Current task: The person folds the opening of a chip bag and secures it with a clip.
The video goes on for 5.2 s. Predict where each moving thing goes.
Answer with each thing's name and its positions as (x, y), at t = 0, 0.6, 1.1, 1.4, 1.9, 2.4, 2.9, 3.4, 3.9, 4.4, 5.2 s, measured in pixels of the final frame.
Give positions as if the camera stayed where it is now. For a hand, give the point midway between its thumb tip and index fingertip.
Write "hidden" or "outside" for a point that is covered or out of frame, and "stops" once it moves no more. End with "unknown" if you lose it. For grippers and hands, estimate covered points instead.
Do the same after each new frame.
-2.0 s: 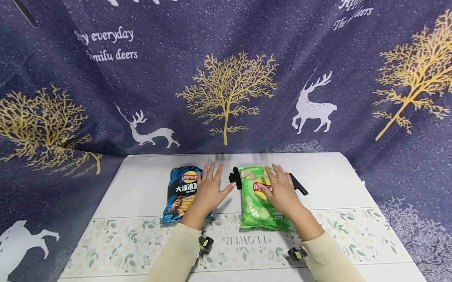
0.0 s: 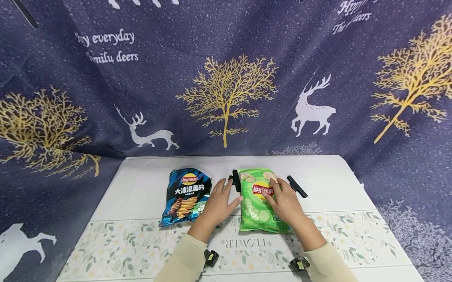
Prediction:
left hand: (236, 188) (237, 190) (238, 192) (239, 192) (240, 193) stops
right hand: (267, 187) (268, 188) (274, 188) (278, 188) (283, 189) (284, 189) (283, 189) (283, 188) (283, 187) (284, 187) (285, 183)

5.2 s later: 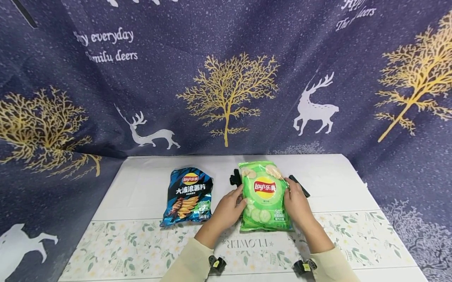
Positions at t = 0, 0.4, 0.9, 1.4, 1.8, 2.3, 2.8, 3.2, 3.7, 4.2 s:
green Lay's chip bag: (264, 195) (264, 194) (263, 192) (264, 191) (264, 190) (264, 189) stops
left hand: (244, 191) (244, 189) (244, 188) (245, 187) (244, 185) (244, 184) (242, 183) stops

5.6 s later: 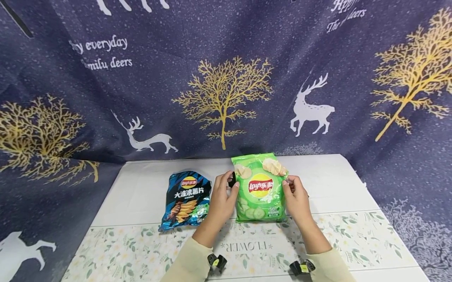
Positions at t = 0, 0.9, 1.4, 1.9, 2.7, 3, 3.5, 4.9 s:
left hand: (235, 176) (235, 170) (235, 167) (238, 165) (244, 161) (246, 160) (250, 160) (260, 155)

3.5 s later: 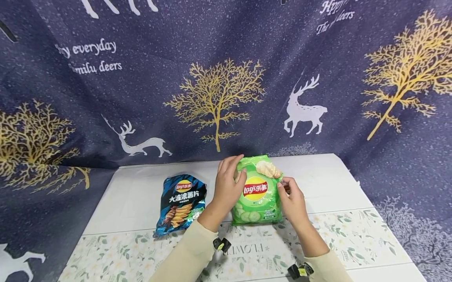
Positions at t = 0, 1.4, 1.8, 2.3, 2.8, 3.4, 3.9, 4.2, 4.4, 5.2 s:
left hand: (244, 162) (254, 157) (258, 159) (261, 161) stops

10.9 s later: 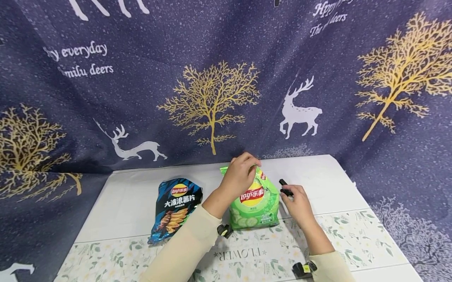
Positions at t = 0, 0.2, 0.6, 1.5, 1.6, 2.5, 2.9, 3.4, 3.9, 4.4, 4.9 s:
black bag clip: (287, 189) (287, 189) (286, 188) (286, 188) (286, 188) (284, 190) (284, 189) (281, 188) (281, 189) (278, 186) (276, 185)

